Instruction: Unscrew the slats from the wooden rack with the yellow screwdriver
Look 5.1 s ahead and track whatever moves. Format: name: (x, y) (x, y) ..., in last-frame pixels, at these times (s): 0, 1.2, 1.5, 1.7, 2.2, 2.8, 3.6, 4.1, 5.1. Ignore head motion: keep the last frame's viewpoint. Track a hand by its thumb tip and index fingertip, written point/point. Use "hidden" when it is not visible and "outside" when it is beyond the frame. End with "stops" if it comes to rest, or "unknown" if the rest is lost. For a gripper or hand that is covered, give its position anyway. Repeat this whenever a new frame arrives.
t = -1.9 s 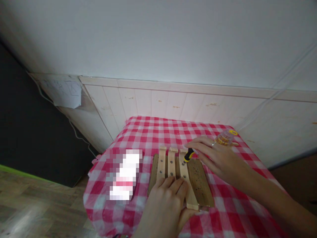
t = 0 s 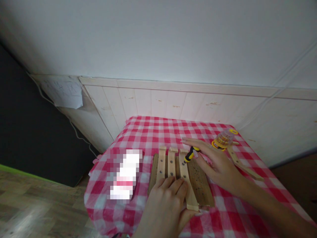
left hand: (192, 208)/(190, 185) (194, 211)/(190, 186) (195, 209)/(190, 186) (195, 209)/(190, 187) (194, 210)/(190, 186) (192, 211)/(190, 187) (197, 214)/(190, 186) (197, 214)/(190, 188) (200, 217)/(192, 188)
right hand: (195, 152)/(182, 143) (193, 148)/(186, 139) (194, 151)/(185, 145) (196, 152)/(181, 146) (193, 154)/(183, 150) (188, 149)/(190, 155) (193, 151)/(183, 146) (188, 147)/(178, 141) (193, 152)/(180, 142)

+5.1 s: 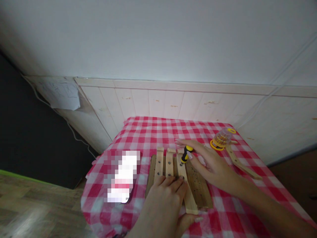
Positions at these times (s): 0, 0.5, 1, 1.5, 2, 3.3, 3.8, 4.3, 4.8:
yellow and black screwdriver: (186, 154) (187, 155) (187, 152) (188, 155) (186, 154) (189, 156) (197, 153) (198, 171) (195, 170)
left hand: (198, 218)/(190, 189) (202, 222)/(190, 185) (198, 208)/(189, 180) (195, 205)/(191, 180) (194, 207)/(189, 179) (208, 228)/(190, 180) (209, 226)/(192, 182) (191, 211)/(188, 194) (186, 204)/(187, 192)
right hand: (190, 153)/(176, 143) (187, 149)/(180, 149) (187, 147)/(180, 143) (186, 152)/(181, 151) (188, 152)/(181, 146) (183, 150)/(183, 155) (203, 143)/(195, 139) (203, 168)/(190, 165) (199, 168)/(187, 166)

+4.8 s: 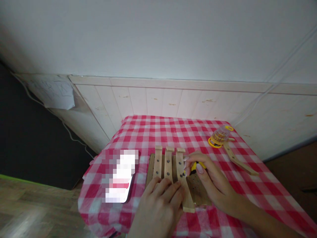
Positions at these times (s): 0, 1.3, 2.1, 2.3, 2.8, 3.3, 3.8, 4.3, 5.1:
yellow and black screwdriver: (194, 167) (191, 168) (191, 167) (192, 168) (189, 171) (185, 175) (189, 171) (191, 171) (192, 168)
right hand: (198, 166)/(185, 164) (197, 162)/(184, 160) (201, 160)/(187, 158) (201, 162)/(187, 160) (192, 165)/(183, 173) (184, 166)/(180, 168) (190, 166)/(186, 166) (190, 168)/(183, 164) (192, 163)/(185, 157)

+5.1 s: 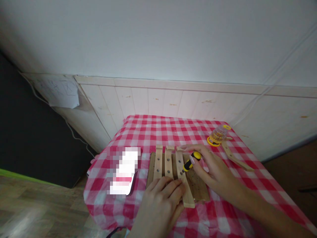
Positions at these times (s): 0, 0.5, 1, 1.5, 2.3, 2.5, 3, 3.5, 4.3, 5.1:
right hand: (192, 157)/(185, 152) (193, 160)/(187, 160) (186, 155)/(189, 156) (193, 160)/(182, 152) (192, 161)/(181, 163) (186, 157)/(181, 158) (190, 156)/(188, 150) (184, 165)/(184, 164) (194, 155)/(187, 159) (187, 157)/(183, 163)

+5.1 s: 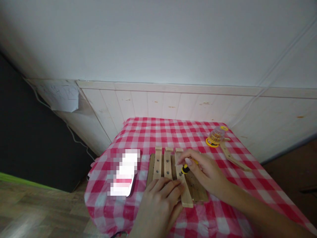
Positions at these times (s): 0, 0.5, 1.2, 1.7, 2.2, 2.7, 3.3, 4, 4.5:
right hand: (184, 157)/(181, 163) (188, 157)/(186, 159) (188, 161)/(180, 155) (187, 163)/(175, 157) (184, 160)/(185, 157) (190, 159)/(181, 152) (190, 158)/(182, 152) (184, 157)/(180, 153) (190, 157)/(181, 153)

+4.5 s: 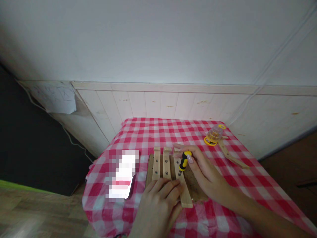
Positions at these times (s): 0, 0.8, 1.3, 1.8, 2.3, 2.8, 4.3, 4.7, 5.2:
yellow and black screwdriver: (184, 161) (200, 166) (202, 176) (194, 168) (197, 174) (206, 188) (198, 171) (190, 165) (185, 162)
left hand: (179, 198)/(185, 186) (178, 197)/(184, 186) (179, 198)/(184, 187) (178, 199)/(185, 186) (180, 199)/(185, 186) (178, 198)/(184, 186) (195, 206)/(186, 186) stops
right hand: (188, 156)/(179, 153) (209, 163)/(204, 158) (209, 176)/(210, 170) (197, 168)/(189, 159) (199, 173)/(194, 168) (213, 190)/(209, 186) (204, 170)/(194, 165) (194, 164)/(182, 159) (184, 156)/(174, 154)

